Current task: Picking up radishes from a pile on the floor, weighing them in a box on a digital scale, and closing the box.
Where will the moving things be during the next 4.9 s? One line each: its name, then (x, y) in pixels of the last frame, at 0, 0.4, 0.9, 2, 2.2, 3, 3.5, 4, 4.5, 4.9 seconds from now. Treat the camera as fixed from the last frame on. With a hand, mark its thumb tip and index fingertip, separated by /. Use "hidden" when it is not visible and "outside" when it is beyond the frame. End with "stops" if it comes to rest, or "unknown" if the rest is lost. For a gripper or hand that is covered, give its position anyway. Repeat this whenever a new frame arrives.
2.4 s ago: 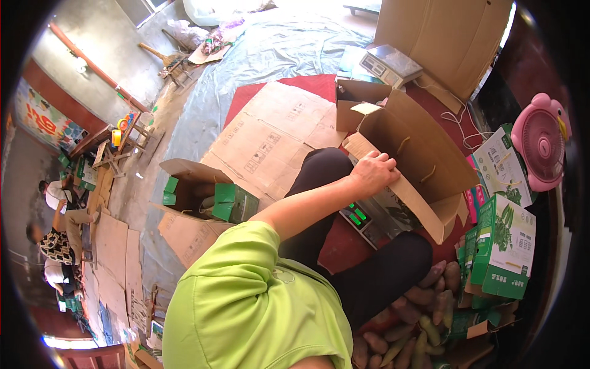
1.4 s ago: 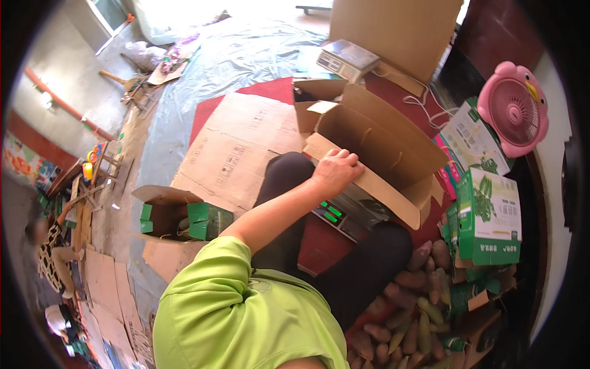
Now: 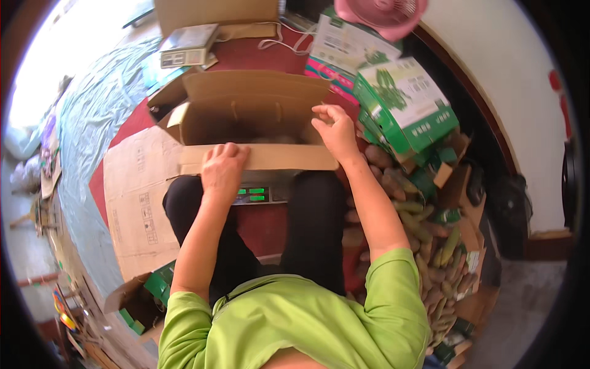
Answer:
large open cardboard box with rope handles: (254, 125) (265, 115) (268, 112) (256, 124) (251, 123) (250, 125) (257, 118) (266, 124) (269, 122) (270, 120)
thick green radish with long root: hidden hidden hidden hidden hidden (408, 165) (293, 121) hidden hidden hidden
left hand: (236, 160)/(247, 148) (220, 152)/(237, 137) (220, 149)/(236, 135) (243, 155)/(248, 143) (244, 155)/(247, 144) (243, 164)/(251, 147) (241, 163)/(252, 147) (234, 160)/(248, 147) (224, 154)/(243, 139) (218, 148)/(237, 135)
right hand: (313, 122)/(317, 111) (339, 241)/(339, 238) (355, 284)/(355, 282) (390, 246)/(395, 244) (394, 236)/(397, 234) (458, 175)/(442, 174) (303, 99)/(297, 109) (353, 118)/(348, 112) (380, 265)/(378, 263) (355, 294)/(358, 293)

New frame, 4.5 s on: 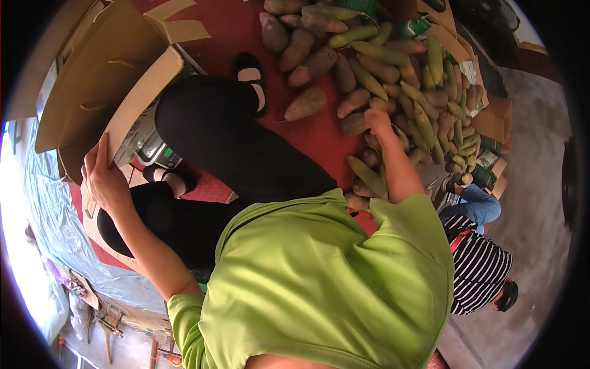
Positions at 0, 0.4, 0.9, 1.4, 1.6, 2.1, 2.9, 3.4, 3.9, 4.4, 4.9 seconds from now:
large open cardboard box with rope handles: (111, 92) (113, 87) (110, 85) (111, 98) (106, 103) (97, 122) (90, 130) (108, 117) (109, 92) (110, 91) (121, 111)
yellow-green radish: (391, 169) (391, 169) (399, 170) (387, 149) (381, 139) (364, 113) (103, 68) (116, 103) stops
left hand: (105, 161)/(104, 133) (99, 162)/(98, 136) (101, 162)/(100, 135) (109, 162)/(106, 135) (111, 160)/(107, 136) (120, 162)/(113, 141) (121, 162)/(115, 139) (106, 163)/(105, 139) (103, 161)/(103, 136) (101, 162)/(100, 135) (107, 162)/(105, 134)
right hand: (365, 115)/(363, 113) (361, 156)/(363, 153) (379, 153)/(381, 146) (382, 151)/(384, 151) (384, 149)/(386, 148) (379, 94)/(377, 96) (87, 31)/(78, 48) (283, 6)/(279, 6) (364, 138)/(362, 136) (385, 141)/(392, 132) (389, 154)/(400, 139)

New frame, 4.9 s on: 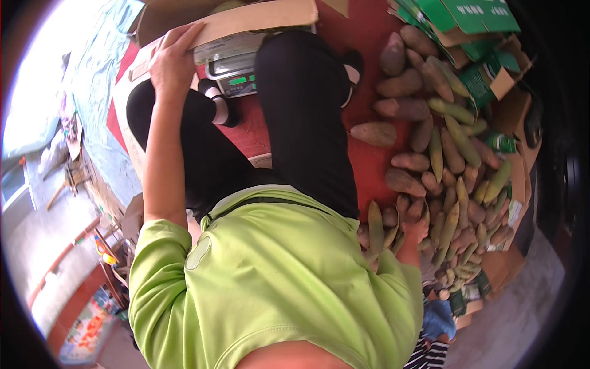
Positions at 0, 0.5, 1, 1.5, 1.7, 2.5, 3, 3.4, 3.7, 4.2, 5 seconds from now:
large open cardboard box with rope handles: (230, 17) (233, 18) (232, 11) (239, 9) (238, 14) (222, 6) outside (215, 13) (235, 19) (234, 7) outside
brownish radish: (415, 209) (399, 210) (422, 123) outside outside stops
long green radish: (375, 229) (375, 229) (375, 229) (375, 229) (375, 229) (375, 229) (375, 229) (375, 223) (372, 220) (375, 209) outside
left hand: (184, 47)/(202, 23) (194, 44)/(203, 26) (201, 45)/(205, 33) (202, 42)/(207, 30) (201, 43)/(207, 31) (181, 35)/(186, 19) (164, 39)/(161, 24) (166, 46)/(164, 29) (169, 47)/(167, 33) (181, 48)/(182, 41) (190, 49)/(194, 41)
right hand: (405, 225)/(423, 221) (399, 207)/(406, 212) (422, 140)/(432, 127) outside outside (384, 221)/(387, 220) (381, 237)/(388, 236) (368, 244)/(385, 240) (370, 243)/(385, 239) (383, 225)/(384, 223) outside

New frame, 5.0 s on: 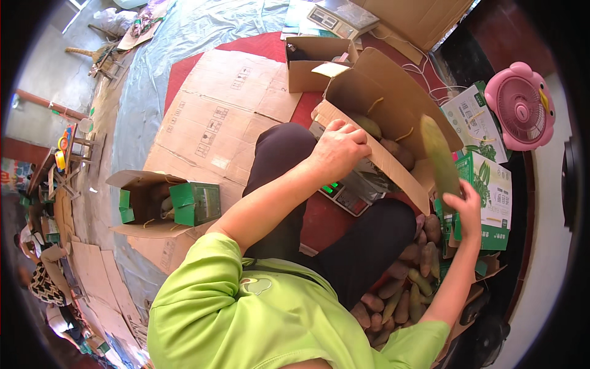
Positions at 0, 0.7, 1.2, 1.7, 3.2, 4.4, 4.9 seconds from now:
long green radish: (440, 159) hidden hidden hidden hidden (375, 132) (375, 132)
small green and white carton: (168, 203) (168, 203) (168, 203) (168, 203) (160, 227) (162, 217) (162, 217)
left hand: (359, 155)/(366, 153) (370, 164)/(373, 158) (338, 156)/(344, 145) (236, 222)/(235, 213) (195, 281)/(193, 280) (345, 124)/(356, 106) (350, 132)/(355, 111)
right hand: (447, 198)/(449, 180) (450, 214)/(451, 210) (467, 168)/(467, 160) (436, 155)/(437, 147) (441, 163)/(442, 156) (448, 178)/(449, 174) (448, 177)/(448, 172)

